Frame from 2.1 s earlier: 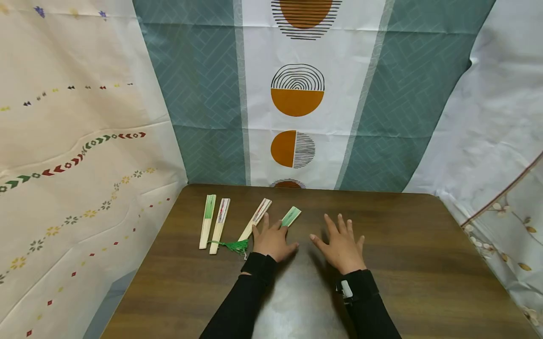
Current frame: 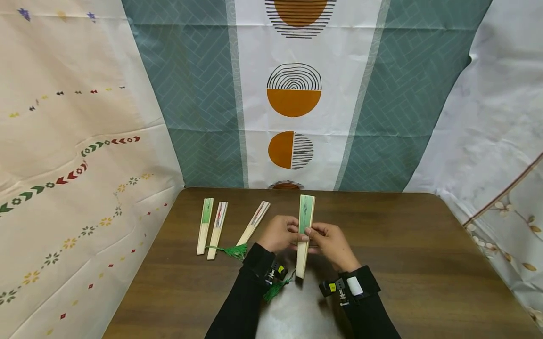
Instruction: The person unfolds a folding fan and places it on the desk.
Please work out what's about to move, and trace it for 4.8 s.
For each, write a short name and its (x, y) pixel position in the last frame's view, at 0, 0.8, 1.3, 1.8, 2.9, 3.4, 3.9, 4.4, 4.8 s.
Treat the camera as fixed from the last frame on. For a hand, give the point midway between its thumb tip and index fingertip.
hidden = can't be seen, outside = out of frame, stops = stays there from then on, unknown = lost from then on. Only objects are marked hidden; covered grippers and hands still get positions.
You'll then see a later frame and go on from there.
green folding fan with tassel: (304, 235) (306, 233) (307, 230) (306, 225) (308, 218) (308, 217) stops
left hand: (305, 235) (301, 234) (301, 231) (297, 226) (295, 221) (294, 219) (292, 217) stops
right hand: (303, 229) (306, 230) (309, 229) (314, 225) (321, 222) (322, 221) (323, 220) stops

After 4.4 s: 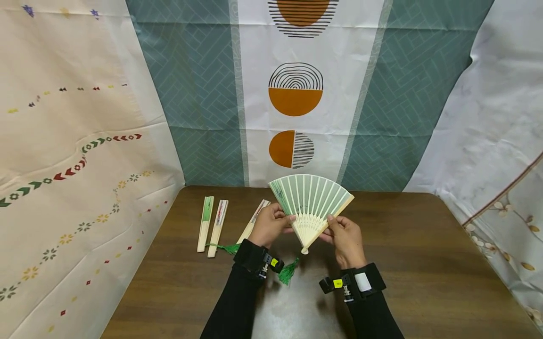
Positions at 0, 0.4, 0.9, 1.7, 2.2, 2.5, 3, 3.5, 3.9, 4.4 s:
green folding fan with tassel: (310, 213) (309, 212) (311, 208) (311, 203) (311, 198) (311, 198) (311, 195) (312, 193) stops
left hand: (291, 215) (291, 214) (291, 211) (288, 209) (286, 207) (285, 206) stops
right hand: (325, 218) (327, 217) (330, 217) (334, 216) (335, 216) (335, 215) (337, 215) (339, 215) stops

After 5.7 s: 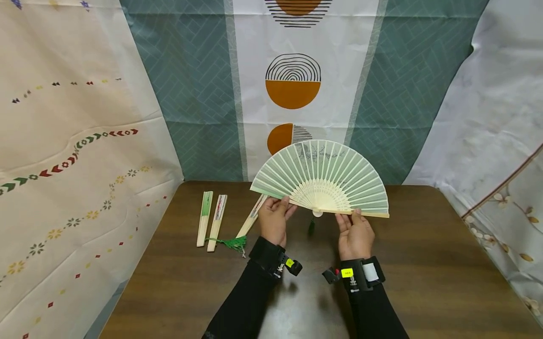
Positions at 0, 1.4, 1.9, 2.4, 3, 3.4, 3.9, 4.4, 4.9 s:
green folding fan with tassel: (321, 177) (420, 220) stops
left hand: (287, 196) (378, 205) (381, 206) (381, 205) (378, 203) (369, 209) (296, 200) (250, 217) (250, 229)
right hand: (353, 207) (443, 251) (445, 251) (445, 250) (453, 262) (453, 266) (355, 214) (278, 222) (273, 226)

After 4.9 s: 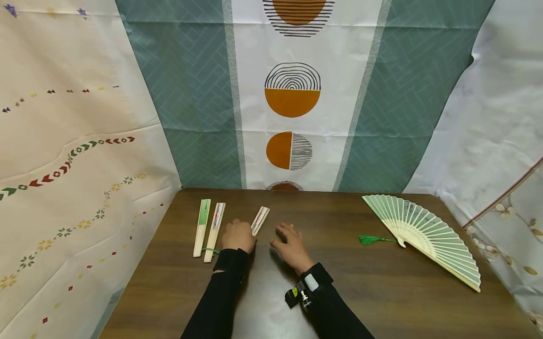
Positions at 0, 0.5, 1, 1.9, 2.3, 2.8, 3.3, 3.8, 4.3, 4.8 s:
white folding fan with red blossoms: (254, 230) (264, 236) (292, 231) (295, 232) (296, 231) (297, 226) (298, 223) (297, 222) (298, 219) (299, 217)
left hand: (249, 237) (264, 237) (290, 233) (293, 230) (292, 229) (289, 225) (286, 225) (286, 224) (285, 220) (283, 216)
right hand: (272, 234) (277, 230) (293, 225) (291, 230) (295, 230) (298, 227) (302, 226) (303, 225) (306, 224) (308, 223)

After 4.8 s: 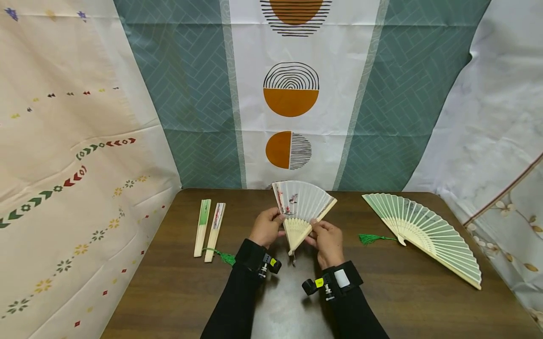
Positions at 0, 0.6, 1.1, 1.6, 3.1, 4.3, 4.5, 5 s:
white folding fan with red blossoms: (299, 217) (299, 212) (300, 208) (300, 205) (300, 196) (300, 191) stops
left hand: (284, 216) (281, 212) (280, 211) (278, 209) (272, 206) stops
right hand: (308, 222) (313, 219) (315, 217) (318, 217) (323, 214) (326, 213) stops

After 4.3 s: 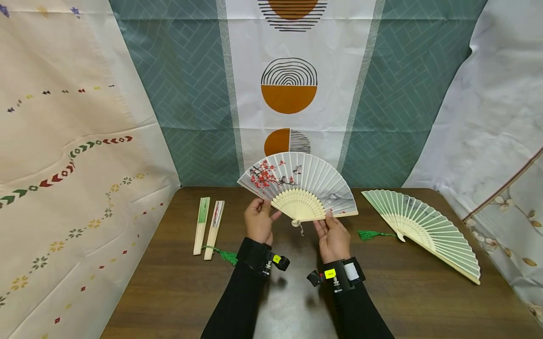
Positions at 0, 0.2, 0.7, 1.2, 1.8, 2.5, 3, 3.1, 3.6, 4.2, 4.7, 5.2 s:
white folding fan with red blossoms: (299, 188) (299, 187) (300, 185) (301, 184) (313, 194) (346, 240) (361, 246) (364, 244) (365, 241) (363, 241) (365, 244) (367, 251)
left hand: (269, 200) (268, 200) (270, 200) (270, 200) (279, 203) (308, 234) (321, 239) (323, 237) (326, 233) (324, 232) (326, 234) (314, 236)
right hand: (325, 210) (325, 210) (328, 212) (330, 212) (340, 226) (374, 272) (391, 281) (392, 281) (394, 278) (393, 278) (398, 280) (400, 296)

